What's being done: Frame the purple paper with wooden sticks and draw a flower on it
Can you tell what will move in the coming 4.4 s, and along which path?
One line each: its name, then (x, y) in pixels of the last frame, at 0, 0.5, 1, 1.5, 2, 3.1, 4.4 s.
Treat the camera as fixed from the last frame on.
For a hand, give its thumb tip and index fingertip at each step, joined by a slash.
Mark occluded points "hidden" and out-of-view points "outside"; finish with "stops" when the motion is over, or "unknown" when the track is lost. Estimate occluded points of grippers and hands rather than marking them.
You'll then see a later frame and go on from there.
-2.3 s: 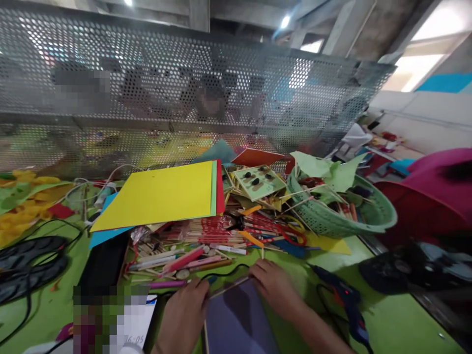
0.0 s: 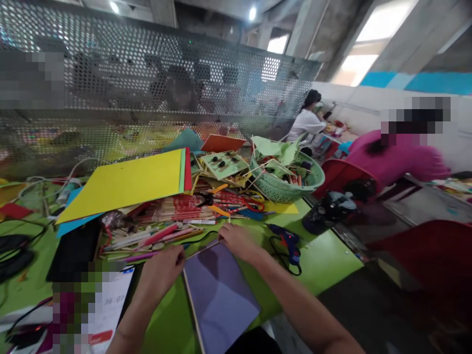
wooden stick: (202, 250) (204, 245) (194, 239) (193, 239) stops
light green paper sheet: (267, 147) (267, 147) (267, 147) (267, 147) (267, 147) (291, 142) (275, 146)
crumpled green paper craft with sticks: (288, 153) (288, 153) (287, 152) (288, 157) (289, 156) (284, 171) (284, 171)
left hand: (179, 259)/(181, 263) (194, 251)/(200, 246) (190, 244)/(197, 238) (190, 244)/(196, 241) (189, 243)/(195, 241) (189, 244)/(196, 239) (188, 242)/(194, 234)
right hand: (221, 240)/(218, 241) (217, 240)/(214, 239) (278, 164)/(277, 158) (289, 145)/(292, 150) (289, 140)/(291, 143) (314, 125)/(313, 129) (247, 169)/(245, 159)

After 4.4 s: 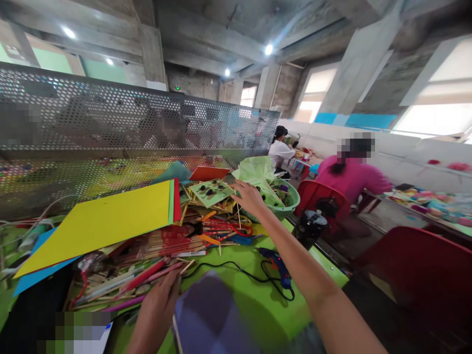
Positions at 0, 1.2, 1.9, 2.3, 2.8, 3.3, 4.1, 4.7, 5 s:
wooden stick: (181, 272) (174, 275) (173, 273) (177, 274) (192, 282) (180, 274) (182, 280) stops
orange-handled pliers: (202, 228) (202, 228) (204, 228) (192, 255) (201, 262) (205, 264) (205, 269) stops
left hand: (179, 277)/(185, 267) (176, 276)/(183, 274) (174, 273)/(181, 275) (178, 275)/(185, 280) (190, 283)/(193, 292) (178, 276)/(187, 276) (183, 281)/(194, 271) stops
right hand: (233, 195)/(231, 186) (224, 226)/(218, 220) (212, 225)/(211, 221) (194, 269)/(196, 260) (199, 284)/(185, 277) (198, 278)/(196, 266) (197, 284)/(200, 275) stops

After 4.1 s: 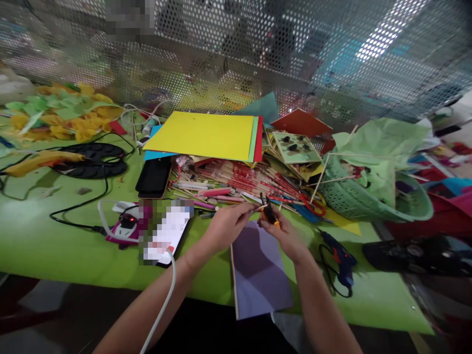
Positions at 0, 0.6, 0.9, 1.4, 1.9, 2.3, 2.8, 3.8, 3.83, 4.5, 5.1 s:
wooden stick: (249, 211) (250, 213) (248, 214) (246, 207) (244, 203) (245, 205) (248, 218) (249, 222) (249, 222) (251, 222) (253, 220)
orange-handled pliers: (269, 214) (269, 214) (268, 214) (279, 207) (271, 180) (274, 183) stops
left hand: (252, 213)/(261, 210) (249, 214)/(258, 208) (249, 214)/(259, 208) (246, 209)/(254, 205) (240, 206)/(243, 208) (240, 214)/(250, 205) (233, 211)/(235, 211) (229, 222)/(231, 224) (229, 221)/(231, 224) (229, 219)/(230, 223) (229, 216)/(226, 219)
right hand: (260, 222)/(260, 216) (260, 221)/(258, 214) (260, 222)/(259, 215) (268, 213)/(269, 208) (264, 184)/(276, 173) (272, 198)/(264, 191) (265, 222)/(260, 222) (264, 223)/(258, 223) (265, 223)/(258, 222) (270, 221)/(265, 220) (275, 224)/(273, 226)

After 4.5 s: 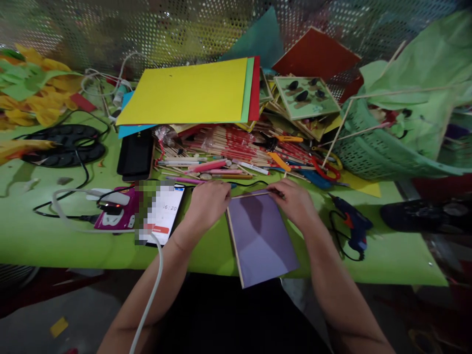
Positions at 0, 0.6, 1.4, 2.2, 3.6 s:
purple paper with stick edge: (260, 238) (260, 238) (260, 238) (245, 266) (249, 237)
wooden stick: (249, 195) (251, 193) (256, 187) (246, 189) hidden
left hand: (224, 194)/(226, 198) (224, 192)/(222, 195) (217, 202)/(222, 195) (220, 232)/(212, 209) (249, 206)/(248, 199)
right hand: (272, 192)/(266, 191) (277, 195)/(276, 197) (283, 195)/(278, 194) (258, 278)/(254, 244) (304, 239)/(301, 214)

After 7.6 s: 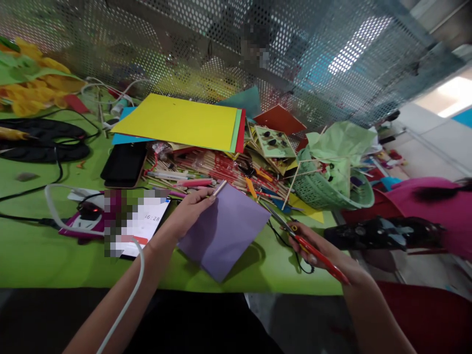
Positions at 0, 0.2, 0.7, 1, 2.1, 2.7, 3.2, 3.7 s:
red and yellow scissors: (302, 241) (303, 240) (302, 240) (302, 241) (300, 242) (294, 240) stops
left hand: (217, 197)/(220, 194) (218, 198)/(220, 195) (217, 198)/(220, 196) (218, 198)/(221, 194) (219, 198)/(223, 198) (222, 202)/(226, 202) stops
right hand: (304, 258)/(285, 227) (298, 255)/(284, 227) (298, 256)/(283, 226) (298, 257)/(283, 227) (294, 253)/(283, 232) (289, 250)/(277, 229) (284, 250)/(276, 231) (288, 247)/(274, 230)

